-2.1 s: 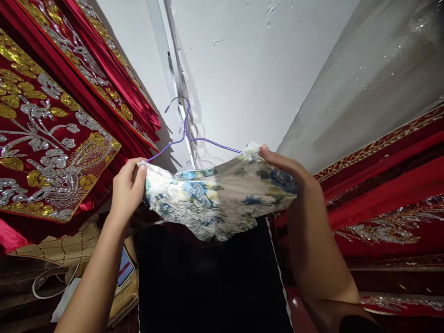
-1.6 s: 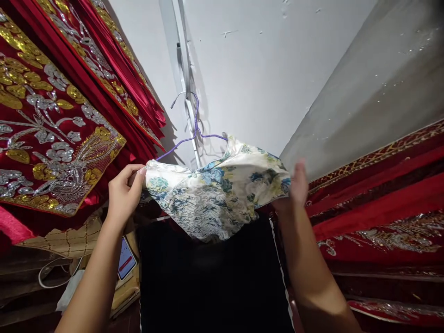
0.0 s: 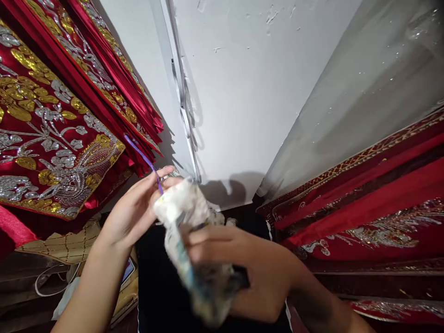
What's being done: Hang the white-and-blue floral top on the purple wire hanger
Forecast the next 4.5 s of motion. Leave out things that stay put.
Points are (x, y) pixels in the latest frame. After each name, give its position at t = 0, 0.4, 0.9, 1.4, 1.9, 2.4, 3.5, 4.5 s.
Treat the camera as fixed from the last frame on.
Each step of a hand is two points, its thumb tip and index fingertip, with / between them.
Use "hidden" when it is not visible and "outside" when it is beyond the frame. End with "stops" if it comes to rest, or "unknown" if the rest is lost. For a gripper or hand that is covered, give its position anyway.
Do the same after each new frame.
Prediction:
white-and-blue floral top: (198, 240) (181, 239) (193, 192) (204, 189) (190, 187) (191, 186) (193, 187) (202, 180)
purple wire hanger: (154, 174) (167, 225) (171, 137) (187, 139) (183, 138) stops
left hand: (160, 172)/(178, 174) (147, 249)/(158, 242) (144, 195)/(147, 185) (197, 215)/(193, 225) (202, 225)/(211, 216) (206, 223)/(211, 220) (203, 225)/(210, 224) (185, 159)/(163, 161)
right hand: outside/(178, 284) (218, 200)/(212, 183) (241, 137)/(237, 149) unknown

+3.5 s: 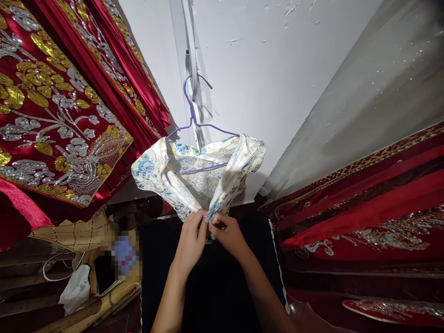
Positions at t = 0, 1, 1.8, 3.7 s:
white-and-blue floral top: (200, 182) (210, 175) (201, 185) (211, 217)
purple wire hanger: (196, 133) (196, 133) (196, 133) (206, 147)
left hand: (209, 219)/(216, 219) (198, 152)/(176, 153) (202, 168)/(185, 158) (203, 215)/(202, 207)
right hand: (210, 225)/(217, 231) (213, 215)/(219, 219) (206, 149)/(205, 160) (210, 195)/(213, 212)

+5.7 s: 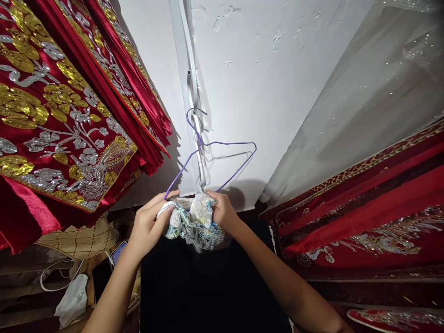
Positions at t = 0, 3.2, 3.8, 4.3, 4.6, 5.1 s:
white-and-blue floral top: (196, 222) (210, 190) (208, 275) (183, 249) (217, 194) (207, 200)
purple wire hanger: (207, 157) (160, 153) (196, 229) (165, 202) (228, 137) (205, 154)
left hand: (170, 209)/(178, 212) (159, 164)/(159, 171) (224, 204)/(228, 213) (191, 182)/(215, 186) (169, 190)/(187, 192) (181, 215)/(176, 204)

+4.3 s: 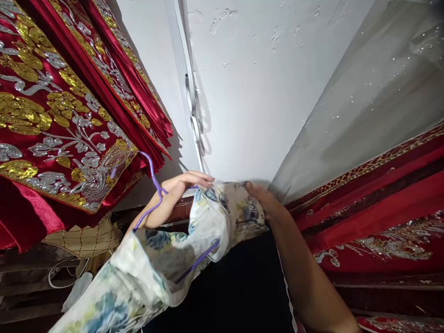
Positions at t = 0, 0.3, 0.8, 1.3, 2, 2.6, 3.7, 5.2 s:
white-and-blue floral top: (180, 250) (217, 195) (207, 201) (196, 201) (195, 196) (198, 197) (205, 190) (212, 222)
purple wire hanger: (163, 203) (227, 138) (204, 155) (201, 153) (201, 152) (201, 152) hidden (198, 158)
left hand: (187, 184)/(212, 188) (169, 191)/(187, 193) (181, 216)/(177, 205) (201, 225)/(202, 217) (191, 229)/(171, 218) (203, 228)/(204, 233) unknown
right hand: (241, 182)/(233, 190) (302, 160)/(283, 162) (269, 172)/(255, 174) (211, 220)/(214, 240) (211, 225)/(211, 238) (202, 170)/(198, 182) (204, 211)/(207, 222) (228, 194)/(226, 183)

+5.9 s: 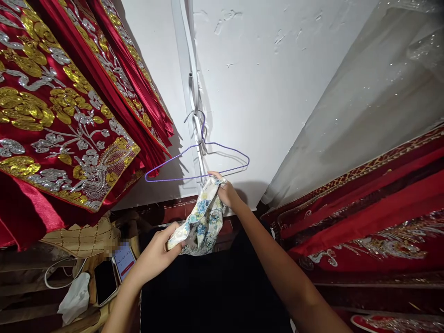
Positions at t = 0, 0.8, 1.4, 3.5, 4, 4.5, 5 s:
white-and-blue floral top: (203, 222) (202, 217) (204, 214) (233, 187) (227, 182) (230, 181) (223, 185)
purple wire hanger: (200, 157) (218, 158) (214, 158) (209, 140) (207, 133) (218, 131) (202, 134)
left hand: (185, 241)/(182, 244) (158, 212)/(160, 209) (163, 179)/(172, 170) (176, 166)/(177, 164) (171, 157)/(176, 153) (176, 155)/(181, 151) (162, 160)/(168, 154)
right hand: (215, 187)/(211, 182) (239, 194)/(249, 198) (239, 189)/(240, 179) (312, 155)/(307, 149) (300, 153)/(294, 143) (315, 160)/(312, 144) (290, 156)/(284, 151)

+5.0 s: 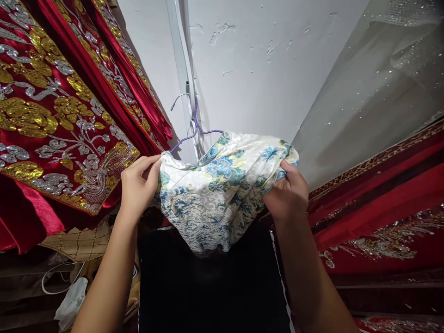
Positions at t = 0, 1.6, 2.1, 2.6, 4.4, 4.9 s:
white-and-blue floral top: (219, 188) (219, 181) (214, 198) (221, 197) (174, 242) (205, 202)
purple wire hanger: (199, 138) (217, 119) (213, 139) (215, 136) (160, 189) (196, 158)
left hand: (160, 164)/(165, 158) (177, 142)/(186, 137) (175, 156)/(185, 150) (176, 153)/(185, 149) (176, 181)/(184, 178) (177, 220)/(175, 210)
right hand: (282, 160)/(276, 155) (286, 150)/(274, 143) (268, 172)/(267, 163) (285, 165)/(270, 159) (244, 184)/(247, 191) (272, 161)/(265, 161)

